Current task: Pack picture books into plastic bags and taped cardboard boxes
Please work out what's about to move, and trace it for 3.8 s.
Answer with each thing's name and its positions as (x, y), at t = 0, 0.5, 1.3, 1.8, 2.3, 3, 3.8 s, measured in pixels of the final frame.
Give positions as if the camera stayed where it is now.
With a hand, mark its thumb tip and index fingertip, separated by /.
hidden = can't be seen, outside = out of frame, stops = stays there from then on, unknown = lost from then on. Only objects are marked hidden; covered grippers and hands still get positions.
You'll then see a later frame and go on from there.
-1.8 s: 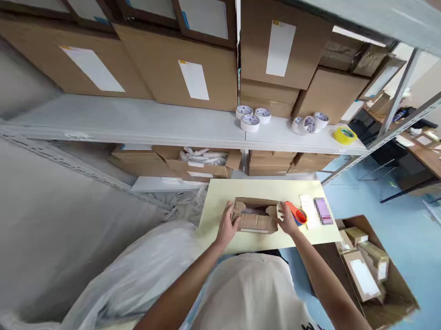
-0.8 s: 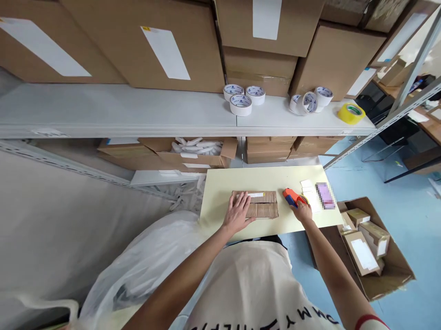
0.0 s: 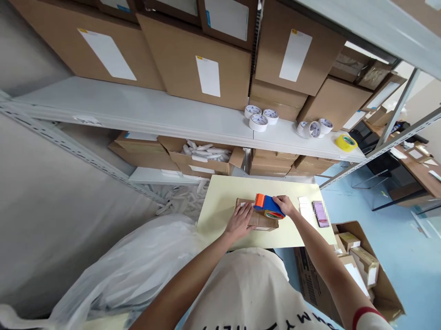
orange and blue tape dispenser: (269, 207) (269, 207) (270, 210) (271, 210) (270, 209) (289, 212) (283, 210)
left hand: (254, 225)/(254, 207) (251, 200)/(254, 201) (232, 207)/(232, 213) (236, 208)/(238, 199) (249, 226)/(255, 199) (247, 226)/(252, 200) (272, 226)/(272, 211)
right hand: (272, 195)/(279, 205) (273, 196)/(281, 205) (272, 201)/(281, 211) (274, 201)/(281, 211) (274, 203)/(280, 212) (291, 206)/(298, 215) (281, 206)/(286, 210)

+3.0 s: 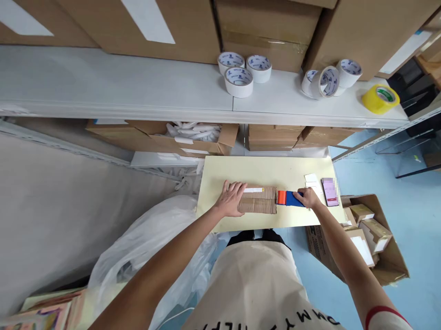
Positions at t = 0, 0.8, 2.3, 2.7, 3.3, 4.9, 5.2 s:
small cardboard box: (253, 199) (246, 198) (247, 200) (248, 203) (247, 193) (268, 196) (263, 197)
orange and blue tape dispenser: (290, 198) (283, 195) (296, 198) (296, 198) (296, 198) hidden (267, 231)
left hand: (243, 212)/(247, 184) (271, 211)/(271, 195) (226, 205)/(230, 196) (231, 202)/(228, 193) (233, 199)/(225, 188) (272, 194)/(269, 195) (264, 195)/(259, 196)
right hand: (293, 191)/(301, 200) (281, 190)/(288, 193) (264, 205)/(268, 191) unknown

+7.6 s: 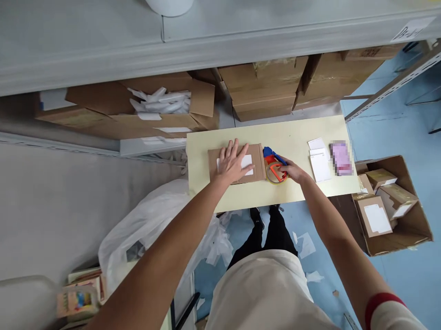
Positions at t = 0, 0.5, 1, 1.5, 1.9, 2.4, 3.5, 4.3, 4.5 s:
small cardboard box: (237, 165) (236, 164) (243, 169) (243, 169) (230, 167) (228, 171) stops
orange and blue tape dispenser: hidden (266, 202) (271, 160) (275, 216) (272, 172) (279, 203) (232, 207) outside outside
left hand: (251, 164)/(242, 144) (253, 162)/(246, 143) (253, 167)/(241, 137) (253, 164)/(243, 137) (245, 170)/(227, 150) (256, 173)/(245, 152) (223, 227)/(222, 207) outside outside

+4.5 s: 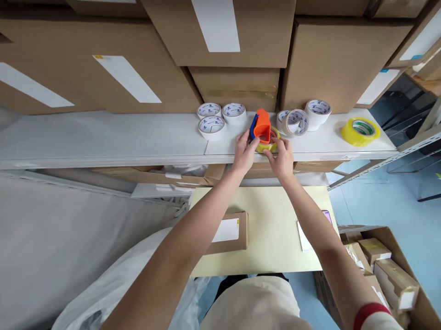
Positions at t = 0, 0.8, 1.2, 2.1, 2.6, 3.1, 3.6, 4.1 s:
small cardboard box: (224, 232) (226, 231) (242, 243) stops
strip of white labels: (304, 237) (304, 237) (304, 237) (304, 237) (304, 237) (304, 237) (315, 228) (322, 236)
left hand: (256, 135)/(256, 129) (199, 253)/(206, 245) (218, 247)/(219, 233) (234, 250)/(226, 232) (285, 262)/(285, 242) (299, 256)/(294, 249) (318, 246)/(307, 247) (313, 242)/(305, 229)
right hand: (264, 147)/(271, 136) (242, 262)/(247, 236) (250, 259)/(271, 233) (260, 259)/(269, 232) (308, 250)/(303, 230) (317, 250)/(311, 251) (313, 253)/(316, 242) (326, 241)/(323, 241)

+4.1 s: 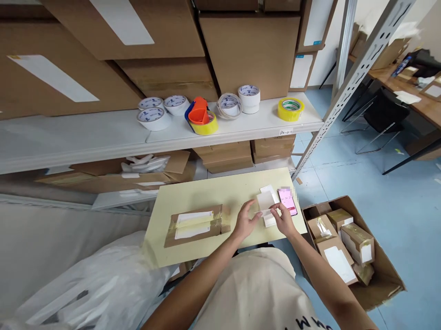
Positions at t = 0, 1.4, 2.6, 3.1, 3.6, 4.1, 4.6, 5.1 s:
white adhesive label: (265, 203) (231, 211) (177, 260) (167, 271) (145, 254) (168, 251) (176, 213) (155, 231)
label backing paper: hidden hidden hidden hidden hidden (145, 268) (84, 249) (106, 177)
left hand: (261, 212)/(256, 204) (232, 196)/(231, 202) (158, 287)/(179, 276) (152, 296)/(169, 291) (147, 274)/(155, 278) (131, 265)/(134, 273) (57, 260)/(58, 265) (95, 180)/(106, 178)
right hand: (271, 209)/(271, 211) (266, 218)/(266, 212) (179, 278)/(177, 272) (167, 295)/(166, 285) (150, 274)/(155, 271) (181, 239)/(191, 243) (182, 220)/(192, 222) (154, 251)/(166, 253)

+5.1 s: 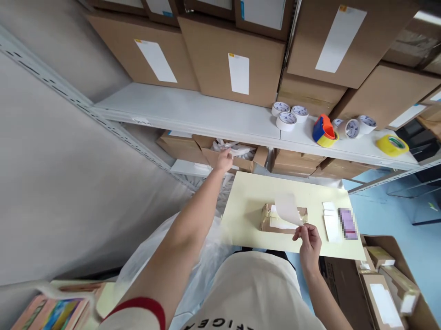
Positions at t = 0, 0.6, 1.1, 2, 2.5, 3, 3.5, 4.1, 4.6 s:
white adhesive label: (288, 209) (273, 210) (283, 220) (287, 217) (284, 217) stops
left hand: (231, 152)/(234, 153) (272, 228)/(270, 222) (269, 216)/(265, 221) (276, 214)/(271, 210) (272, 213)/(269, 211) (270, 211)/(264, 212) (280, 224)/(280, 209) (276, 229)/(274, 211) (278, 225)/(275, 208)
right hand: (305, 225)/(301, 229) (279, 216)/(279, 221) (294, 230)/(295, 221) (300, 220)/(297, 220) (296, 220)/(293, 218) (298, 221)/(296, 219) (293, 224)/(293, 211) (294, 237)/(295, 219) (295, 224)/(296, 209)

